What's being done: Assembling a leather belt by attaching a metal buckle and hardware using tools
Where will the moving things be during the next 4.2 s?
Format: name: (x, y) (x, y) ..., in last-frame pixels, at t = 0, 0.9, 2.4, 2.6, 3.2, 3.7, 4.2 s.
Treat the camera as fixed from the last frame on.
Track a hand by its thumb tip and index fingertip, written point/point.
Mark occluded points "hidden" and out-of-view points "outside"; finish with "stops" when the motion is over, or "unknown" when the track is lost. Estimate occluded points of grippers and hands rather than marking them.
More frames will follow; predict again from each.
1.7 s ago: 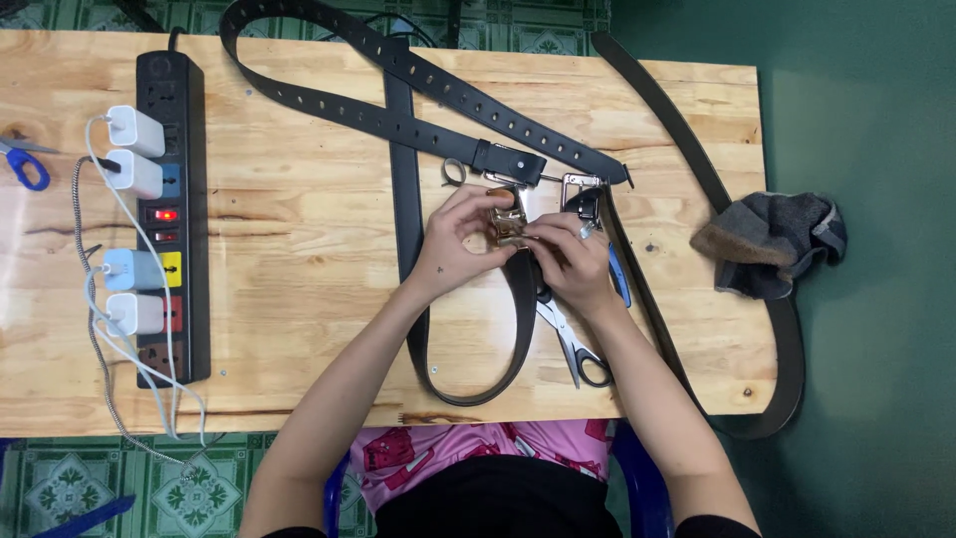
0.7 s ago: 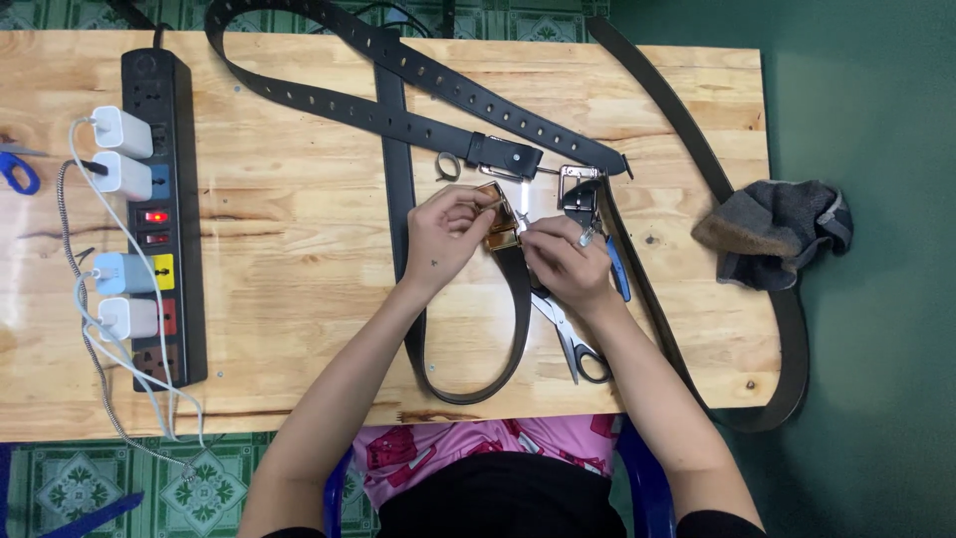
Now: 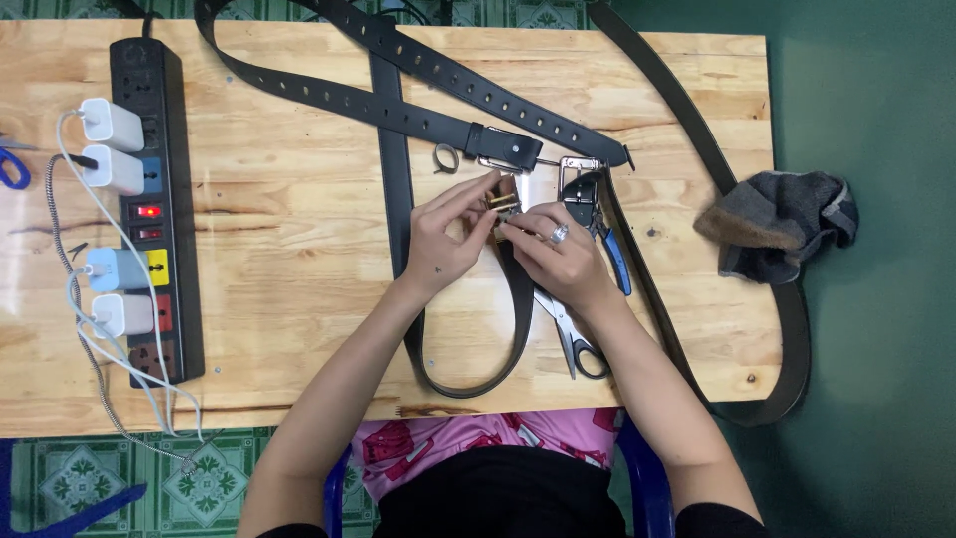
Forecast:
black belt with gold buckle: (506, 224) (511, 225) (516, 236) (517, 237) stops
small T-shaped metal plate: (508, 217) (513, 216) hidden (529, 213) (533, 212) (536, 212) (544, 205)
left hand: (491, 208)/(497, 172) (497, 212)/(492, 173) (499, 215)/(496, 177) (497, 220)/(491, 181) (499, 220)/(493, 184) (503, 226)/(499, 190) (503, 228)/(501, 191)
right hand: (516, 229)/(502, 230) (512, 242)/(500, 239) (540, 207)/(525, 218) (549, 199)/(533, 208) (549, 204)/(539, 215) (554, 198)/(541, 204) (565, 195)/(548, 198)

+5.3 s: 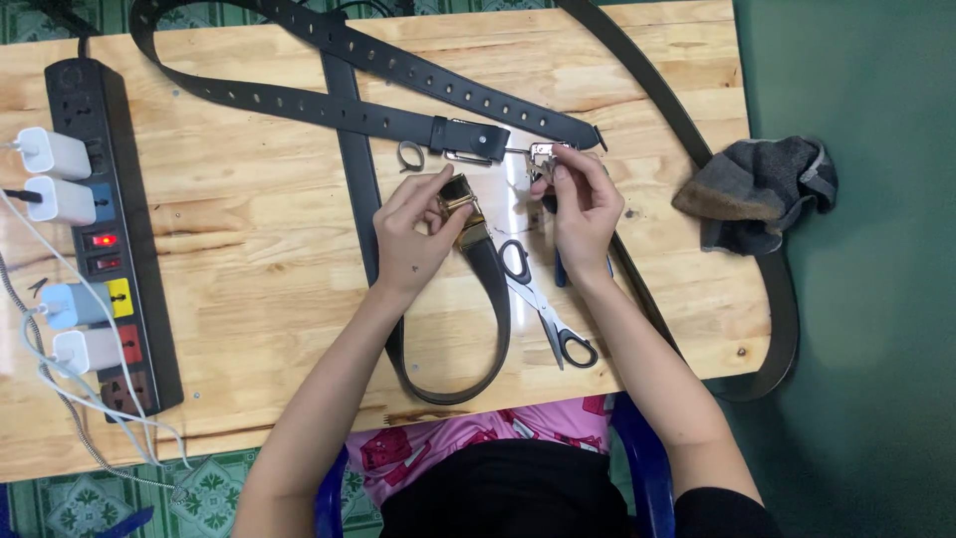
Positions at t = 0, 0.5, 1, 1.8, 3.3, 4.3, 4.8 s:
small T-shaped metal plate: (538, 169) (515, 176) (486, 204) (482, 211) (490, 209) (480, 222) (492, 198)
left hand: (465, 207)/(448, 166) (482, 222)/(461, 175) (498, 246)/(471, 172) (496, 261)/(486, 183) (500, 267)/(492, 183) (500, 269)/(492, 188) (498, 268)/(488, 192)
right hand: (563, 168)/(553, 148) (540, 184)/(538, 171) (490, 211)/(500, 198) (487, 207)/(493, 199) (495, 203)/(503, 200) (480, 220)/(485, 214) (500, 198)/(506, 194)

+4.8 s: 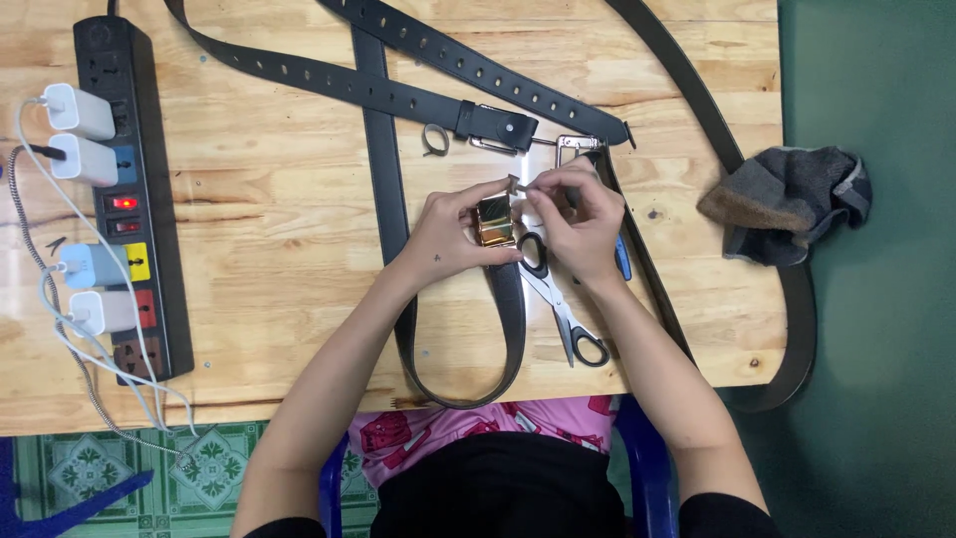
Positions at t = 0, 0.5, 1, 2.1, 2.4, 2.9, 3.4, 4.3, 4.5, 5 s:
small T-shaped metal plate: (518, 187) (497, 201) (509, 204) (494, 210) (505, 202) (495, 215) (507, 210) (507, 203) (509, 202) (503, 223)
left hand: (518, 258)/(513, 180) (519, 258)/(518, 176) (518, 258)/(517, 173) (516, 257)/(515, 180) (518, 258)/(517, 180) (515, 258)/(516, 180) (520, 260)/(519, 179) (513, 260)/(518, 182) (517, 261)/(520, 179) (521, 267)/(525, 201)
right hand: (527, 187)/(534, 183) (509, 200)/(515, 197) (515, 202)/(525, 202) (500, 213)/(493, 214) (512, 201)/(508, 200) (502, 216)/(498, 215) (514, 214)/(511, 206) (513, 204)/(515, 196) (516, 203)/(520, 192) (506, 227)/(505, 199)

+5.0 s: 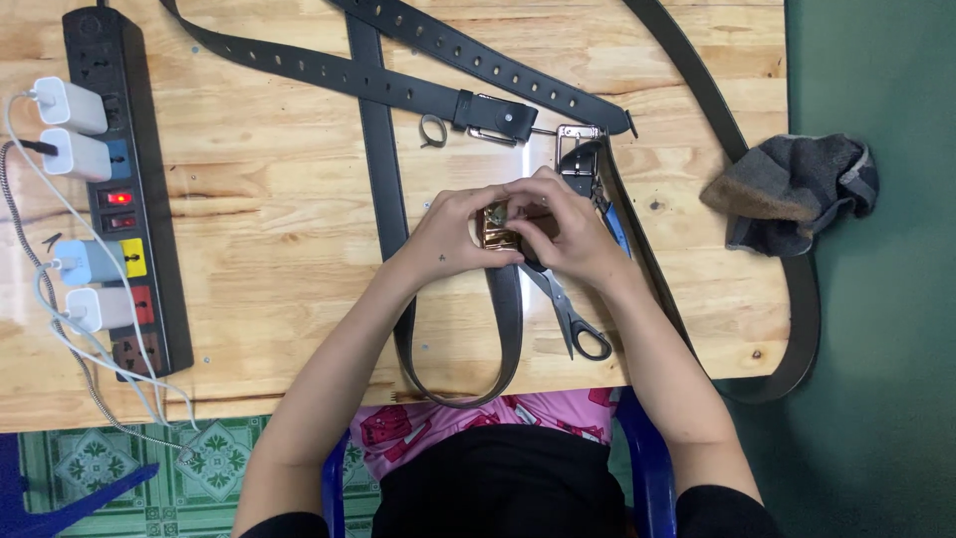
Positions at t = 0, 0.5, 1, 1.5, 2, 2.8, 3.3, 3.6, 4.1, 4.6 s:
black belt with gold buckle: (497, 233) (498, 231) (500, 231) (485, 204) (406, 163) (342, 160) (323, 159) stops
small T-shaped metal plate: (503, 215) (535, 181) (535, 160) (518, 172) (526, 171) (530, 194) (530, 194) (530, 194) (530, 194) (520, 168)
left hand: (522, 260)/(525, 193) (521, 262)/(525, 179) (511, 236)/(520, 186) (472, 184)/(473, 155) (397, 153)/(395, 117) (374, 144)/(357, 110) (527, 234)/(542, 171) (454, 318)/(446, 253) (482, 272)/(499, 225) (547, 183)/(540, 179)
right hand: (506, 219)/(504, 191) (542, 183)/(566, 158) (547, 166)/(553, 150) (523, 189)/(526, 190) (555, 175)/(540, 176) (615, 178)/(615, 141) (639, 168)/(653, 134) (626, 173)/(635, 143) (632, 181)/(653, 135) (653, 168)/(666, 133)

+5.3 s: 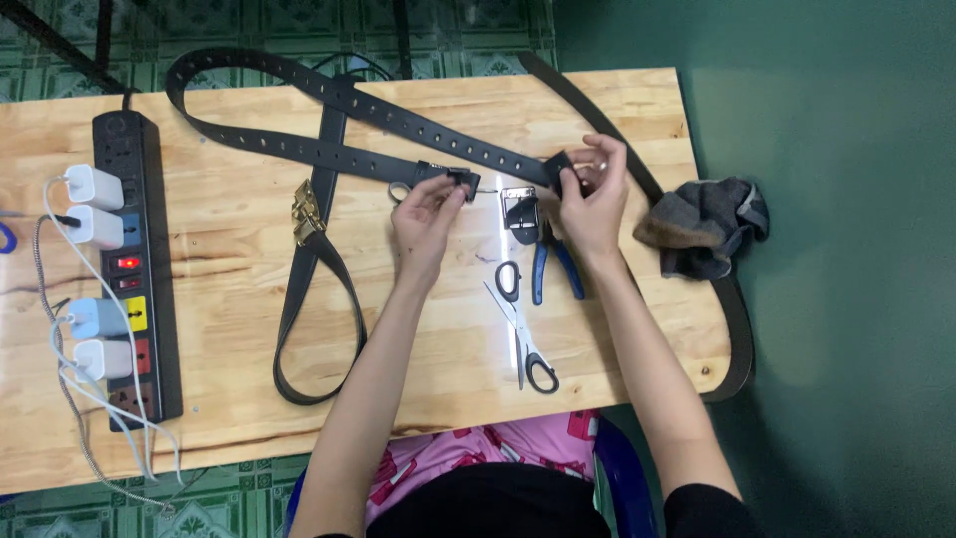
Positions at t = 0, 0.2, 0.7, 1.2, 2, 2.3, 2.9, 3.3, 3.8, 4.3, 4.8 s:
perforated black belt with silver buckle: (375, 166) (375, 166) (375, 166) (375, 166) (374, 168) (375, 167) (374, 175) (358, 181) (374, 189) stops
small T-shaped metal plate: (457, 181) (475, 185) (464, 182) (474, 203) (493, 239) stops
left hand: (465, 194)/(454, 177) (479, 203)/(454, 175) (467, 198)/(456, 174) (495, 243)/(494, 254) (420, 205)/(421, 167) (398, 199)/(409, 168) (458, 207)/(459, 172) (476, 198)/(456, 188) (482, 205)/(489, 201) (496, 208)/(499, 207) (498, 207)/(493, 208)
right hand: (569, 169)/(590, 138) (575, 179)/(590, 149) (571, 177)/(578, 157) (579, 174)/(581, 149) (573, 179)/(580, 159) (578, 179)/(580, 163) (583, 176)/(581, 166) (581, 181)/(569, 174) (528, 216)/(523, 214) (529, 211)/(510, 207) (520, 214)/(511, 204)

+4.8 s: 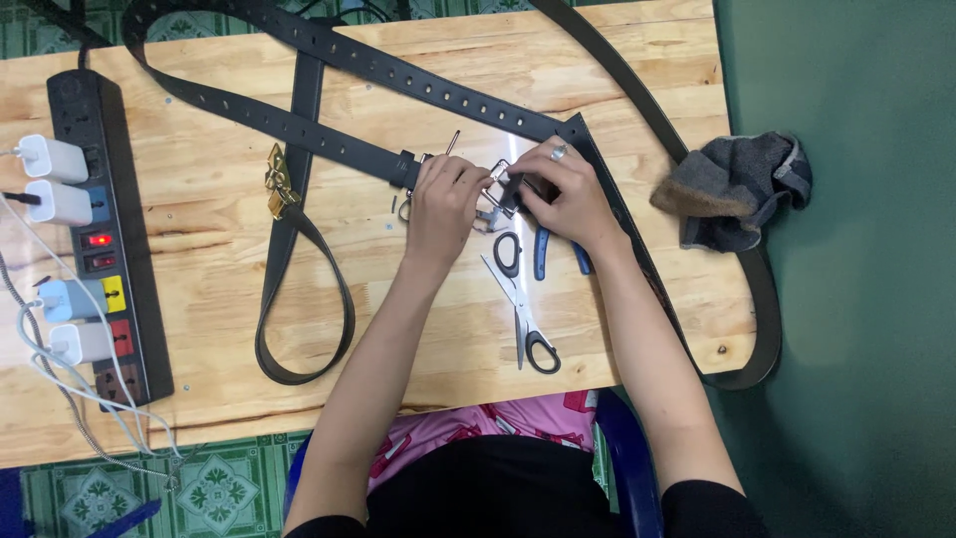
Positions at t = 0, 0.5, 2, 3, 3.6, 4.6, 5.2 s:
silver buckle with black leather tab: (505, 187) (530, 152) (524, 160) (523, 159) (518, 159) (532, 154) (537, 146)
small T-shaped metal plate: (488, 221) (488, 221) (421, 245) (334, 208) stops
left hand: (493, 175)/(488, 176) (503, 173)/(506, 167) (412, 243)/(419, 237) (301, 262)/(309, 251) (46, 393)/(63, 364) outside outside
right hand: (518, 183)/(507, 172) (552, 148)/(545, 144) (551, 153)/(543, 143) (553, 149)/(544, 137) (547, 152)/(536, 144) (560, 143)/(551, 133) (562, 136)/(554, 126)

